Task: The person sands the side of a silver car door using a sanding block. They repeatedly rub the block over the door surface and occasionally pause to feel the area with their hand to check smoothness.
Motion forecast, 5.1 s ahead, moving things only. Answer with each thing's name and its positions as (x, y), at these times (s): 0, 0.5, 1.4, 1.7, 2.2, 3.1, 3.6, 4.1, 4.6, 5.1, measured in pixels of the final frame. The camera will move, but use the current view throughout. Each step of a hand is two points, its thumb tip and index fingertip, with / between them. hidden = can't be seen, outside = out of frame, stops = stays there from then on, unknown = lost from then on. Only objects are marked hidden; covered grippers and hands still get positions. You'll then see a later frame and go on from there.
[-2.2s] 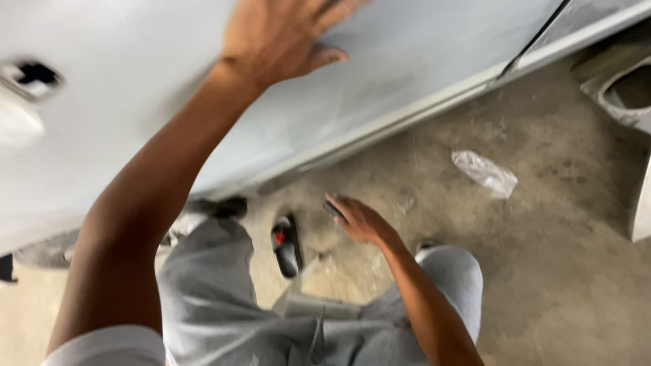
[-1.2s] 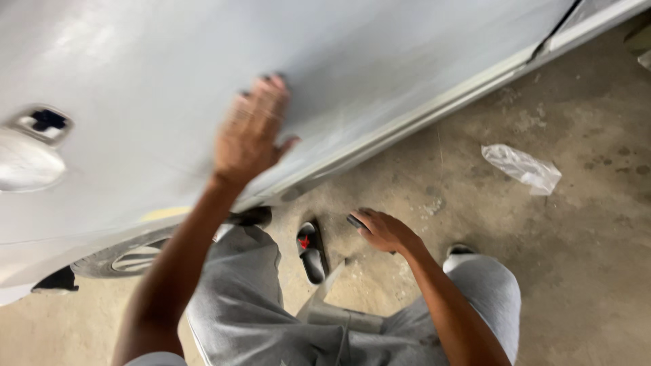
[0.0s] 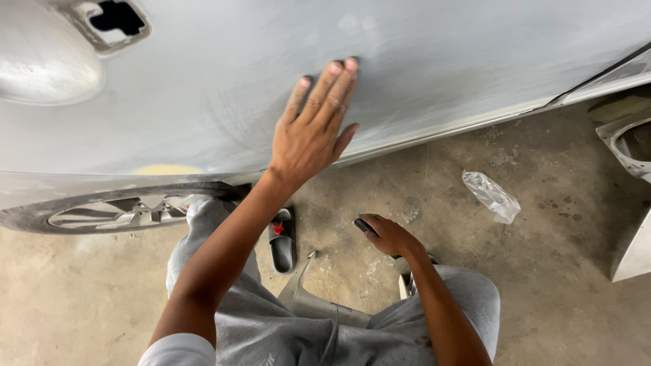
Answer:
dark gray sanding block with yellow core: (367, 229) (365, 227) (364, 226) (364, 226) (365, 227) (370, 227) (372, 228) (498, 119) (439, 53) (458, 57)
left hand: (359, 127)/(350, 80) (362, 150)/(357, 104) (358, 152)/(348, 106) (356, 146)/(342, 99) (362, 148)/(347, 100) (358, 155)/(349, 108) (324, 152)/(315, 113) (231, 121)/(208, 78) (127, 154)/(84, 134) (185, 160)/(153, 127)
right hand: (367, 233)/(361, 215) (365, 232)/(359, 214) (364, 231)/(358, 213) (364, 230)/(358, 212) (365, 232)/(359, 213) (368, 232)/(362, 215) (360, 230)/(356, 211) (498, 105)/(558, 84) (410, 66)/(473, 25) (432, 60)/(517, 17)

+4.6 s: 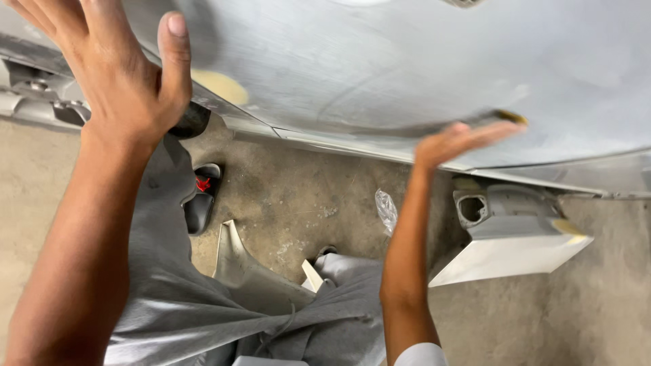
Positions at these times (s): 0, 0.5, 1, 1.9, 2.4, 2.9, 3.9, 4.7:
dark gray sanding block with yellow core: (486, 122) (492, 130) (467, 125) hidden hidden hidden (377, 91) (529, 122)
left hand: (176, 35)/outside (238, 84)/(218, 21) (270, 102)/(279, 63) unknown
right hand: (463, 117)/(515, 119) (480, 124)/(532, 128) (441, 123)/(485, 109) unknown

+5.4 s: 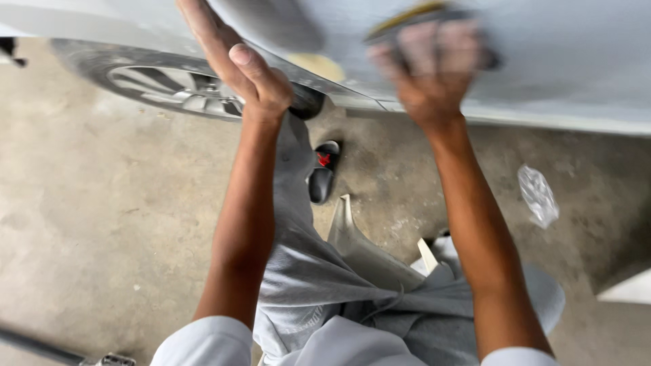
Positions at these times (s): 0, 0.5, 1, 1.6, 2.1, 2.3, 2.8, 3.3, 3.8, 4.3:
dark gray sanding block with yellow core: (432, 39) (443, 33) (443, 29) (426, 71) (480, 181) (469, 181) outside outside outside outside
left hand: (235, 53)/outside (276, 39)/outside (392, 42)/(406, 29) (406, 61)/(426, 56) (495, 169)/(483, 135) (485, 171)/(485, 153) outside (419, 53)/(492, 53) (348, 31)/(409, 52) (530, 24)/(607, 33)
right hand: (430, 69)/(444, 43) (438, 64)/(467, 31) (456, 49)/(501, 26) (393, 83)/(400, 64) (508, 185)/(496, 164) (501, 179)/(482, 162) (442, 181)/(444, 168) (414, 191)/(415, 174) (418, 195)/(421, 178) (421, 189)/(423, 171)

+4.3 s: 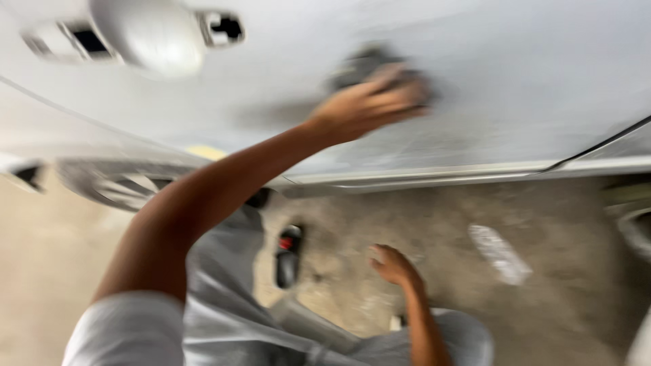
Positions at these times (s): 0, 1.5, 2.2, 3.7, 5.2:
dark gray sanding block with yellow core: (381, 77) (282, 32) outside (273, 35) outside
left hand: (374, 115)/(418, 112) (345, 43)/(352, 2) (501, 12)/outside (345, 49)/(369, 0) (495, 6)/outside

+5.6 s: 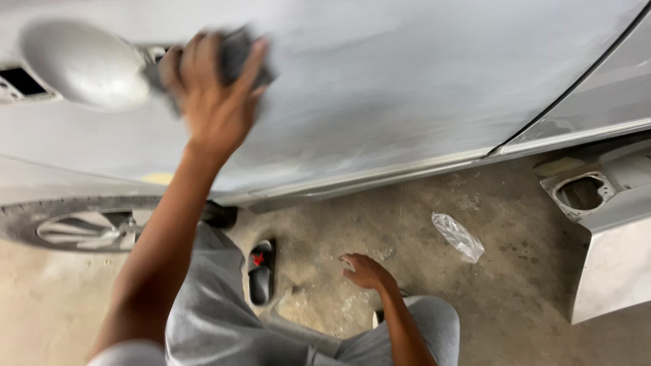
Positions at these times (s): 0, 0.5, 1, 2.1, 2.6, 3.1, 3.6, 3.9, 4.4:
dark gray sanding block with yellow core: (212, 69) (222, 76) (432, 101) (347, 243) (348, 228) (349, 237) (355, 236) (350, 233) (372, 227)
left hand: (267, 69)/(287, 26) (273, 83)/(294, 51) (450, 137)/(480, 110) (336, 217)/(341, 192) (340, 286)/(341, 211) (338, 293)/(349, 229) (306, 282)/(290, 196) (291, 234)/(279, 184) (332, 269)/(339, 244)
right hand: (342, 271)/(341, 258) (341, 270)/(341, 257) (345, 256)/(347, 242) (376, 239)/(334, 227) (384, 225)/(357, 206) (385, 233)/(361, 213) (385, 232)/(347, 212) (381, 237)/(338, 210) (405, 225)/(364, 204)

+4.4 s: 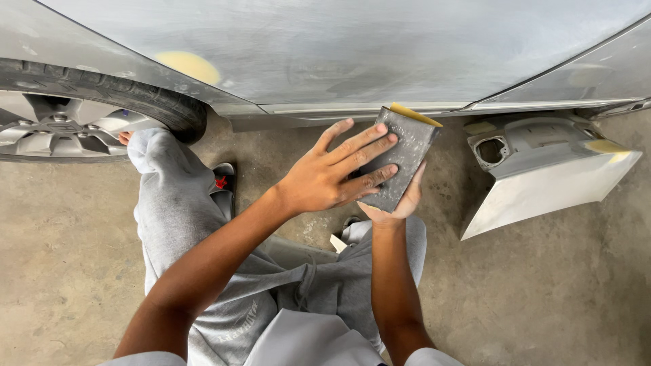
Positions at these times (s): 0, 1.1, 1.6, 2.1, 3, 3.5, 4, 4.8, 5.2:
dark gray sanding block with yellow core: (397, 159) (412, 163) (398, 171) (393, 172) (380, 178) (307, 200) (316, 205) (377, 181) (379, 184)
left hand: (377, 193)/(397, 170) (387, 214)/(409, 180) (388, 193)/(400, 167) (384, 186)/(397, 161) (360, 169)/(364, 164) unknown
right hand: (426, 161)/(397, 136) (443, 171)/(403, 141) (430, 178)/(395, 149) (424, 180)/(391, 152) (407, 184)/(375, 144) (324, 171)/(326, 170) (312, 200)/(312, 196) (407, 177)/(382, 156) (410, 184)/(384, 159)

